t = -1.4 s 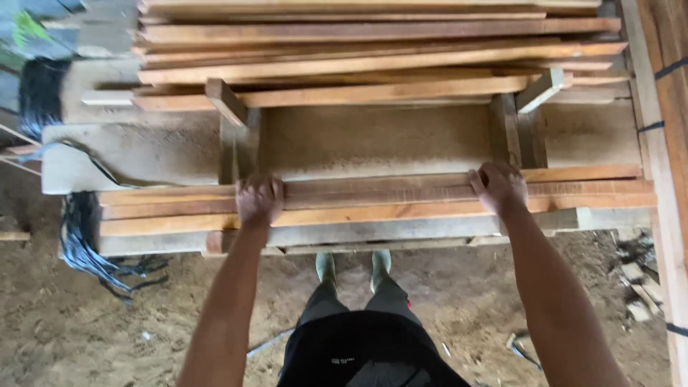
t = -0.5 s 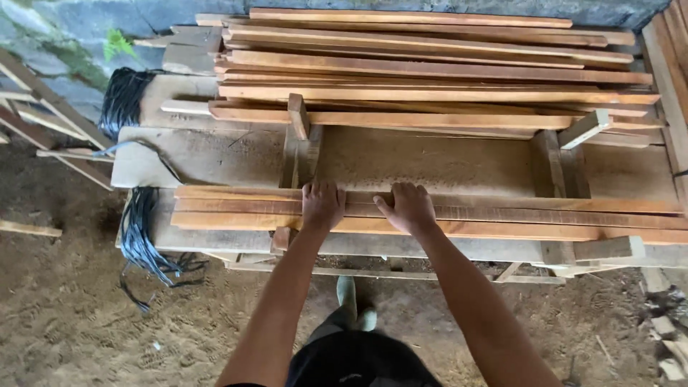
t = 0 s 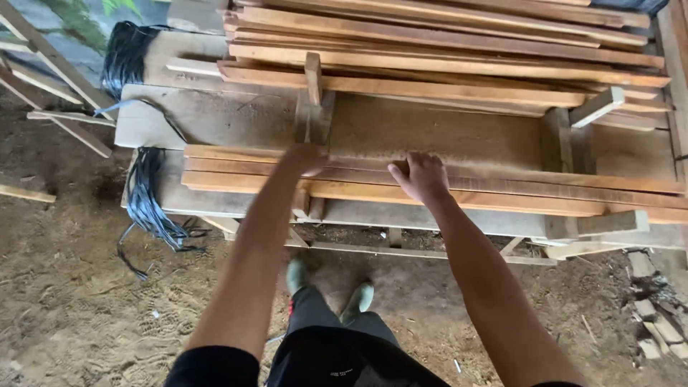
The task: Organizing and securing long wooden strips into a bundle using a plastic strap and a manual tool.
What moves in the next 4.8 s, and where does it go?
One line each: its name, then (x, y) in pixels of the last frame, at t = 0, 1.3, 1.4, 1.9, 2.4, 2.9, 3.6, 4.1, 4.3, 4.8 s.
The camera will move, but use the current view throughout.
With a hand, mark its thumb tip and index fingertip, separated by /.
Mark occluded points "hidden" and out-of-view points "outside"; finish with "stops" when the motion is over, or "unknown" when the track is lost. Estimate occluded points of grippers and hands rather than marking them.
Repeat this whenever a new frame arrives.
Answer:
black plastic strap: (156, 106) (156, 106) (156, 106) (156, 106) (166, 130) (222, 79) (321, 174) (344, 129) (369, 130) (398, 136)
left hand: (322, 162)/(329, 157) (206, 139)/(221, 126) (195, 132)/(210, 119) (211, 143)/(213, 135) (200, 127)/(198, 127) (213, 105)/(210, 101) (312, 147)/(325, 137) (288, 92)/(303, 94) (292, 91)/(307, 96) (367, 114)/(371, 113)
right hand: (392, 170)/(411, 165) (312, 157)/(334, 153) (313, 155)/(334, 151) (314, 151)/(335, 146) (312, 147)/(330, 143) (294, 134)/(292, 138) (335, 153)/(324, 163) (423, 183)/(418, 173) (454, 168)/(447, 177) (373, 132)/(387, 100)

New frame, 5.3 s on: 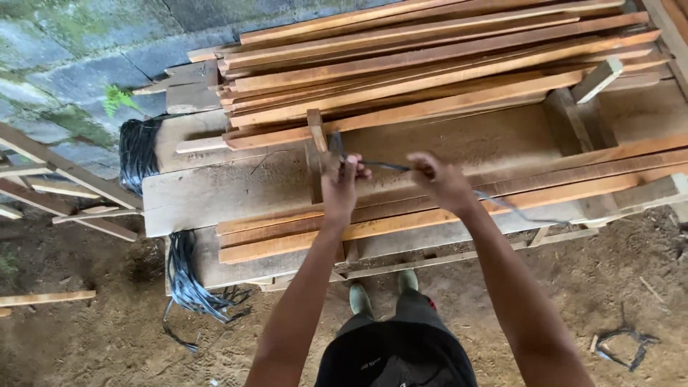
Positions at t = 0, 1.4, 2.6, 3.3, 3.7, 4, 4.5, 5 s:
black plastic strap: (430, 174) (408, 172) (465, 171) (426, 189) (416, 208) (401, 238) (380, 228) (379, 187)
left hand: (351, 157)/(359, 158) (427, 247)/(434, 238) (410, 231)/(415, 222) (405, 221)/(407, 218) (401, 246)/(404, 242) (389, 261)/(398, 258) (371, 205)/(374, 203) (365, 154)/(371, 149)
right hand: (409, 174)/(407, 161) (419, 169)/(415, 169) (408, 160)/(413, 168) (428, 196)/(426, 181) (416, 210)/(413, 201) (394, 219)/(393, 215) (382, 196)/(383, 196) (383, 173)/(379, 162)

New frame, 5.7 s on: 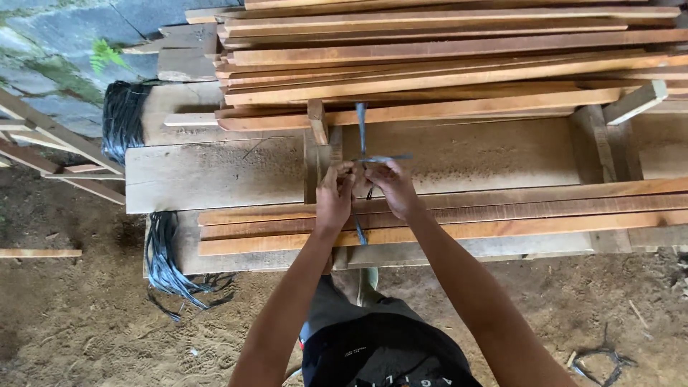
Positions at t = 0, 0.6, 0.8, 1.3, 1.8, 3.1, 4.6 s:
black plastic strap: (361, 188) (361, 191) (365, 191) (363, 197) stops
left hand: (349, 173)/(351, 163) (362, 178)/(359, 174) (359, 177)/(360, 172) (367, 182)/(363, 188) (355, 180)/(367, 196) (365, 185)/(366, 183) (360, 186)/(359, 195)
right hand: (365, 174)/(369, 160) (365, 171)/(366, 167) (364, 174)/(363, 175) (372, 166)/(372, 170) (363, 184)/(362, 179) (374, 170)/(373, 168) (373, 170)/(372, 175)

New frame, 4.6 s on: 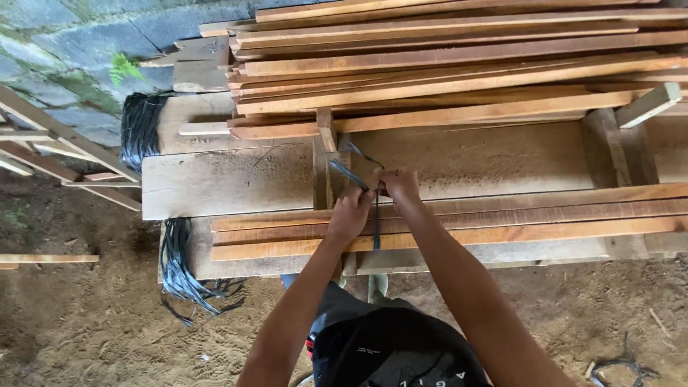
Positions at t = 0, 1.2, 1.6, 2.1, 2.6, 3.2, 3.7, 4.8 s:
bundle of long wooden strips: (477, 220) (477, 220) (477, 220) (477, 220) (477, 220) (477, 220) (477, 220) (468, 197)
black plastic strap: (376, 205) (370, 213) (366, 212) (366, 204) (365, 206) (367, 204) (361, 188) (359, 186)
left hand: (369, 191)/(368, 200) (346, 198)/(360, 204) (354, 216)/(367, 228) (360, 206)/(369, 218) (363, 203)/(373, 213) (345, 199)/(359, 200) (347, 183)/(359, 193) (360, 196)/(371, 203)
right hand: (382, 174)/(380, 179) (371, 171)/(373, 176) (369, 167)/(372, 174) (361, 183)/(365, 174) (367, 191)/(370, 189) (371, 165)/(370, 168) (363, 141)/(364, 157) (355, 150)/(359, 166)

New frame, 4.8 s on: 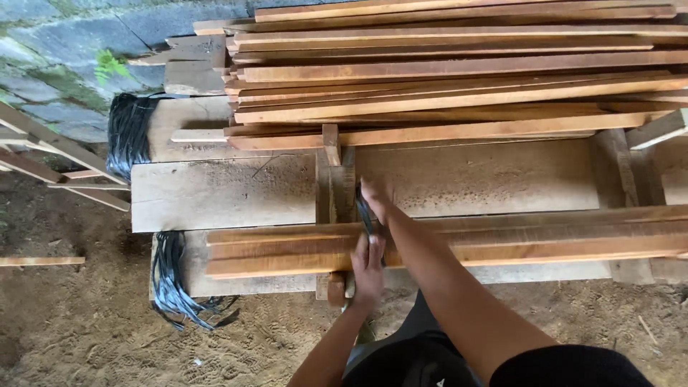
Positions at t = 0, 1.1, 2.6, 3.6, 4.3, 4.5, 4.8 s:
bundle of long wooden strips: (486, 241) (485, 240) (482, 245) (477, 252) (485, 257) (485, 251) (489, 252)
black plastic strap: (369, 220) (366, 223) (362, 232) (371, 235) (365, 238) (365, 234) (372, 229)
left hand: (373, 237)/(385, 245) (365, 230)/(378, 239) (356, 237)/(371, 245) (358, 239)/(372, 249) (364, 238)/(378, 252) (363, 238)/(378, 249) (369, 239)/(380, 245)
right hand: (363, 178)/(366, 194) (364, 180)/(366, 189) (368, 179)/(368, 193) (371, 175)/(371, 189) (370, 196)/(371, 193) (364, 186)/(366, 197) (367, 180)/(367, 190)

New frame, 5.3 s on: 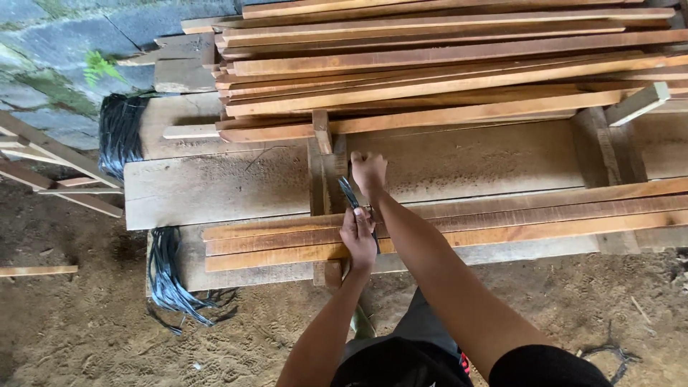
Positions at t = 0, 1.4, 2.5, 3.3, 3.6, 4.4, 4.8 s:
black plastic strap: (363, 206) (367, 212) (370, 224) stops
left hand: (353, 209)/(368, 219) (362, 203)/(365, 210) (356, 216)/(345, 201) (356, 199)/(357, 206) (367, 202)/(370, 209) (375, 212)/(373, 205) (373, 206)/(371, 205)
right hand: (355, 157)/(357, 172) (375, 151)/(374, 163) (376, 232)/(371, 218) (382, 229)/(372, 221) (410, 196)/(411, 204) (363, 165)/(360, 169) (379, 209)/(376, 193)

